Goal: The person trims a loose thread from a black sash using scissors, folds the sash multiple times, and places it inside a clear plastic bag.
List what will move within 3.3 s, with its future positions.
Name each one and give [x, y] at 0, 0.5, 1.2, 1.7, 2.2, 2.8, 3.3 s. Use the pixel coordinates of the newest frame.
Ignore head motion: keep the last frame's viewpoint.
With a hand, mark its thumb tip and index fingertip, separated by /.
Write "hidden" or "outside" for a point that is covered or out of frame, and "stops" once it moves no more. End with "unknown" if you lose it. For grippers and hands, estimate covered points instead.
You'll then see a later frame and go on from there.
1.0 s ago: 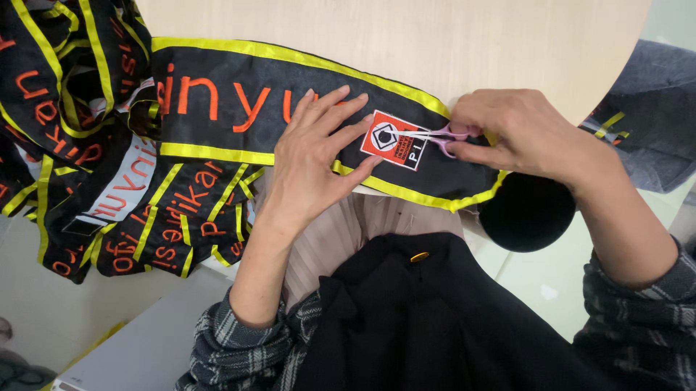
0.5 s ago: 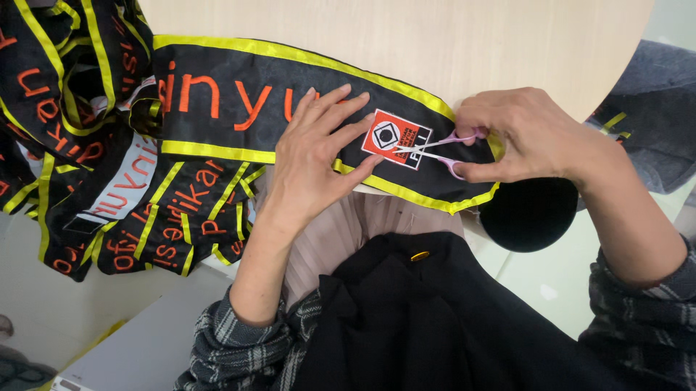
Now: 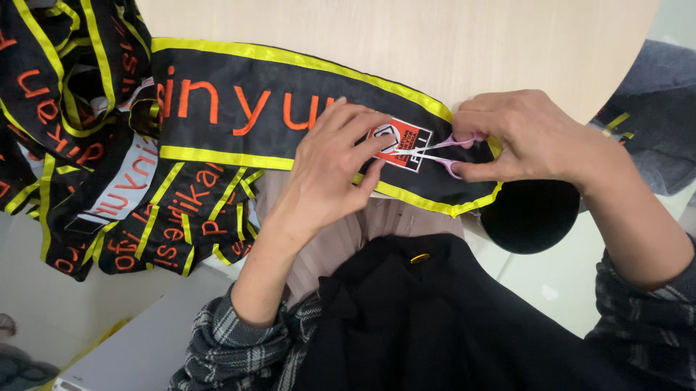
small pink-handled scissors: [442, 153] [446, 165] [445, 169] [447, 168] [469, 149] [611, 97] [560, 86]
black sash with yellow trim and logo patch: [321, 115] [320, 115] [320, 115] [319, 116] [334, 118] [365, 115] [405, 94]
left hand: [383, 153]/[389, 142] [391, 153]/[396, 130] [393, 152]/[394, 134] [393, 152]/[393, 136] [376, 136]/[385, 85] [369, 143]/[361, 55] [445, 123]/[414, 22]
right hand: [453, 171]/[471, 149] [458, 182]/[482, 173] [452, 185]/[481, 169] [459, 187]/[485, 169] [461, 176]/[470, 154] [596, 96]/[637, 60] [572, 94]/[544, 105]

